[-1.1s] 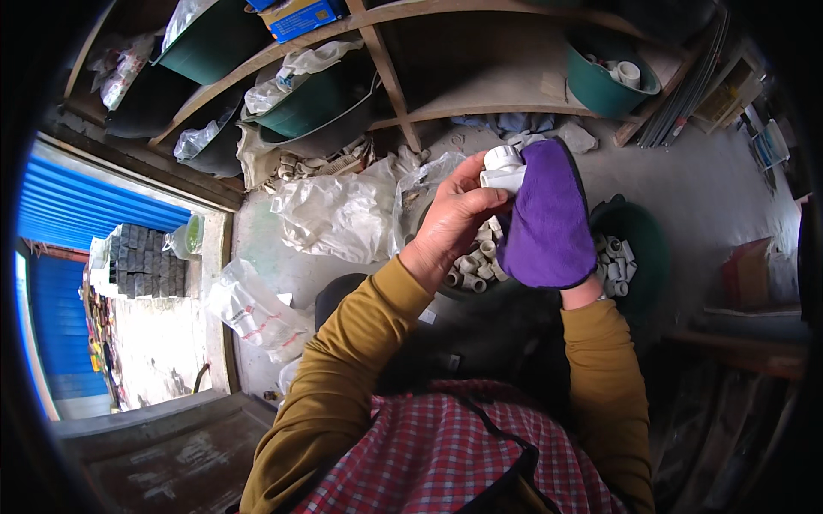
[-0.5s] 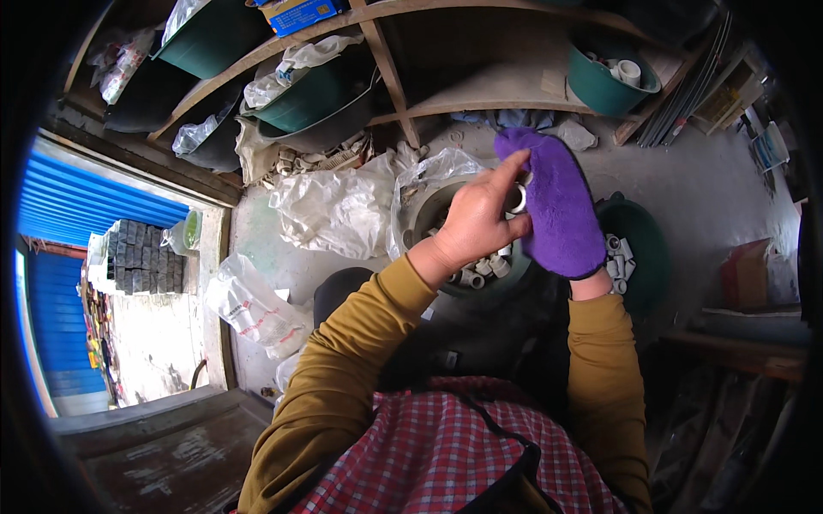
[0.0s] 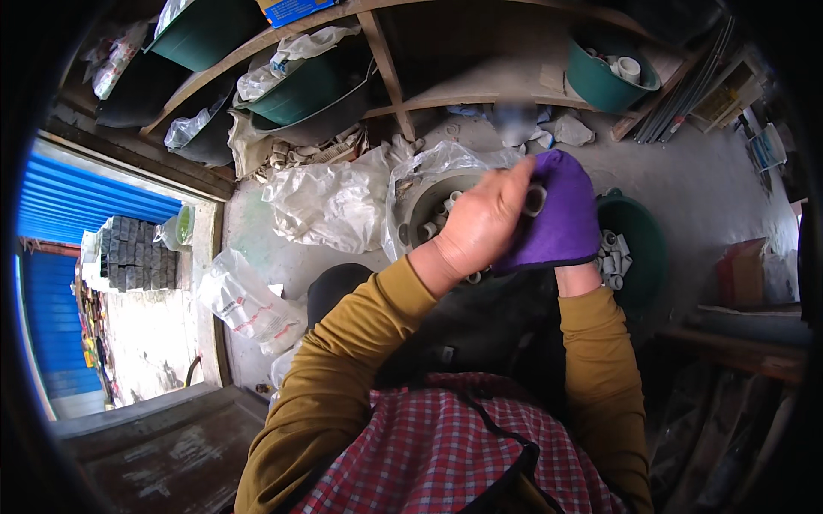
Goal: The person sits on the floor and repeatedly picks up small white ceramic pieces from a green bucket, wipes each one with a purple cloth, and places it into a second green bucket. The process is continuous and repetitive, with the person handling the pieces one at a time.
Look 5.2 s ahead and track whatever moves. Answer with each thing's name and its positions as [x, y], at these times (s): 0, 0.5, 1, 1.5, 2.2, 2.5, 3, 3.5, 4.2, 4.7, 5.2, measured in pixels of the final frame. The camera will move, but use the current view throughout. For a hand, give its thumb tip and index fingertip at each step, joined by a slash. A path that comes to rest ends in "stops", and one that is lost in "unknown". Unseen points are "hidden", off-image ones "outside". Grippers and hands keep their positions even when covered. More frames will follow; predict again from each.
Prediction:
purple cloth: [561, 221] [576, 218] [575, 229] [568, 211] [565, 236] [574, 254] [646, 247] [609, 218] [523, 212] [562, 202] [586, 188]
left hand: [511, 214]/[532, 161] [532, 228]/[539, 167] [531, 241]/[536, 159] [519, 228]/[537, 140] [546, 223]/[540, 163] [548, 221]/[541, 180] [597, 191]/[584, 182] [548, 138]/[551, 156] [529, 135]/[545, 154] [549, 139]/[541, 133] [458, 233]/[463, 224]
right hand: [510, 203]/[522, 176] [528, 207]/[545, 177] [533, 197]/[541, 185] [505, 214]/[524, 164] [546, 196]/[543, 171] [554, 219]/[552, 199] [639, 224]/[656, 197] [596, 214]/[604, 186] [596, 219]/[583, 211] [586, 190]/[579, 175] [634, 179]/[609, 164]

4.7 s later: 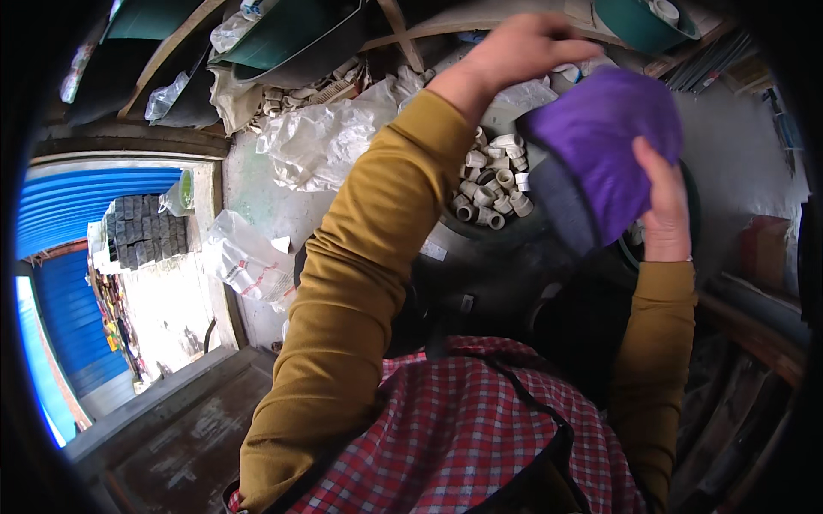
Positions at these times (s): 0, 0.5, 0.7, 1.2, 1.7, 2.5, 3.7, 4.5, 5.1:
purple cloth: [604, 148] [631, 133] [637, 141] [645, 126] [596, 99] [550, 169] [572, 168] [561, 204] [557, 142]
white elbow pipe fitting: hidden [470, 141] [480, 151] [610, 99] [591, 90] [558, 75] [576, 103] [590, 142] [554, 96]
left hand: [590, 71]/[577, 63] [476, 172]/[481, 162] [487, 146]/[486, 140] [615, 113]/[613, 84] [593, 138]/[589, 76] [586, 120]/[551, 56] [600, 154]/[575, 78] [582, 106]/[572, 98] [541, 63]/[532, 69]
right hand: [635, 137]/[623, 117] [688, 133]/[658, 110] [687, 129]/[658, 111] [660, 128]/[638, 106] [612, 128]/[604, 85] [574, 108]/[546, 97] [595, 114]/[563, 100] [607, 103]/[566, 102] [580, 117]/[583, 88]

